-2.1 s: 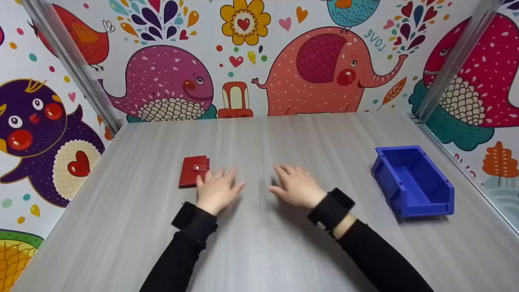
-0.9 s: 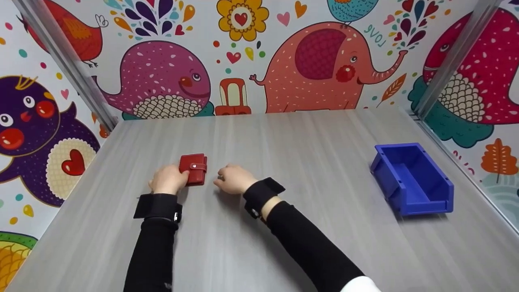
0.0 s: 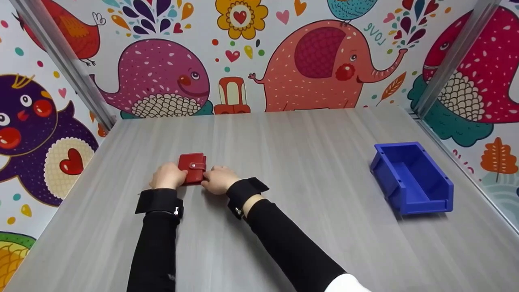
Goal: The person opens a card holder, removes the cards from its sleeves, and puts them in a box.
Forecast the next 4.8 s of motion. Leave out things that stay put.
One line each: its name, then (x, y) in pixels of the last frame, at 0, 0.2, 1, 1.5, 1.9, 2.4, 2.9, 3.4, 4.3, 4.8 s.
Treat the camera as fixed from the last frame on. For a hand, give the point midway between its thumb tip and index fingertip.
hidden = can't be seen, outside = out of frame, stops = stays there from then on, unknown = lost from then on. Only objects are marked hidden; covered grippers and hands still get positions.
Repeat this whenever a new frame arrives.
red leather card holder: (192, 169) (192, 168) (196, 164) (220, 157) (253, 159) (278, 170) (283, 181) (283, 184) stops
left hand: (182, 176) (182, 176) (185, 170) (207, 164) (238, 168) (265, 181) (272, 190) (272, 194) (272, 198) (273, 198)
right hand: (203, 185) (203, 185) (208, 180) (231, 168) (265, 169) (291, 182) (297, 190) (297, 192) (297, 196) (298, 189)

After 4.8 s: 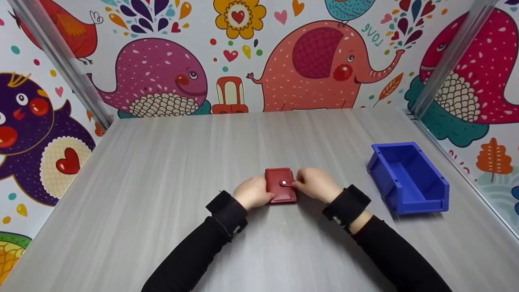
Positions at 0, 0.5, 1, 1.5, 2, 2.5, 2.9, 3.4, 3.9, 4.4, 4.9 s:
right hand: (295, 188) (283, 186) (285, 184) (288, 186) (288, 184) (298, 177) (303, 179) (309, 184) stops

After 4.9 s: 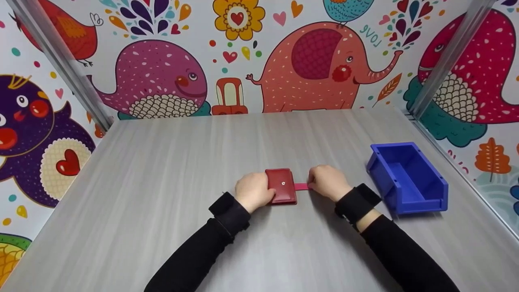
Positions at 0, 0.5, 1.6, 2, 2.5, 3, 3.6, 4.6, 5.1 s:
red leather card holder: (281, 187) (281, 185) (281, 184) (281, 184) (280, 186) (278, 187) (276, 187) (271, 187) (268, 188)
left hand: (270, 194) (288, 196) (289, 193) (283, 190) (274, 186) (264, 189) (257, 192) (241, 199) (238, 202)

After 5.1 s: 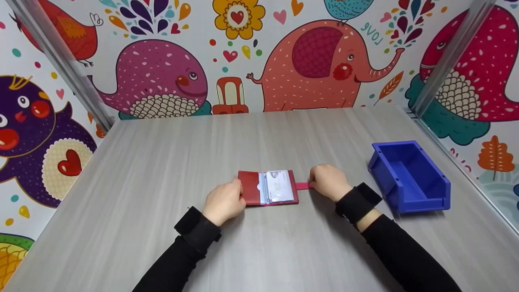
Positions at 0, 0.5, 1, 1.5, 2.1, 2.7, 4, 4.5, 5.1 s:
left hand: (239, 201) (238, 203) (238, 205) (237, 206) (238, 206) (238, 206) (252, 198) (263, 195) (262, 195)
right hand: (312, 187) (311, 187) (312, 187) (306, 185) (292, 181) (289, 187) stops

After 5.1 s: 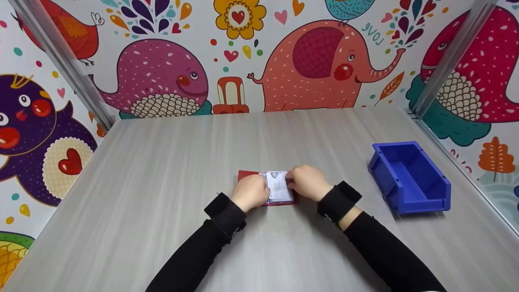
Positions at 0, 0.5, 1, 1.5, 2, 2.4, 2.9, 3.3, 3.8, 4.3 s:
white VIP card: (277, 186) (277, 186) (277, 185) (274, 185) (267, 184) (263, 184) (260, 183) (259, 179) (260, 174) (262, 173)
left hand: (262, 195) (265, 194) (267, 194) (262, 193) (252, 194) (248, 194) (245, 193) (245, 190) (245, 187) (247, 186)

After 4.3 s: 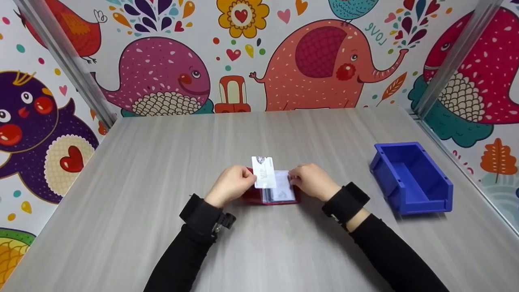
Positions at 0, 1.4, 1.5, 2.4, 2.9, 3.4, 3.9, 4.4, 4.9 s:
white VIP card: (264, 172) (274, 173) (274, 173) (277, 171) (289, 165) (320, 157) (349, 152) (386, 152) (413, 154)
left hand: (249, 185) (260, 187) (260, 187) (267, 187) (255, 182) (244, 182) (241, 186) (237, 193) (237, 193)
right hand: (290, 184) (286, 189) (286, 189) (289, 185) (302, 179) (333, 171) (362, 168) (398, 167) (427, 169)

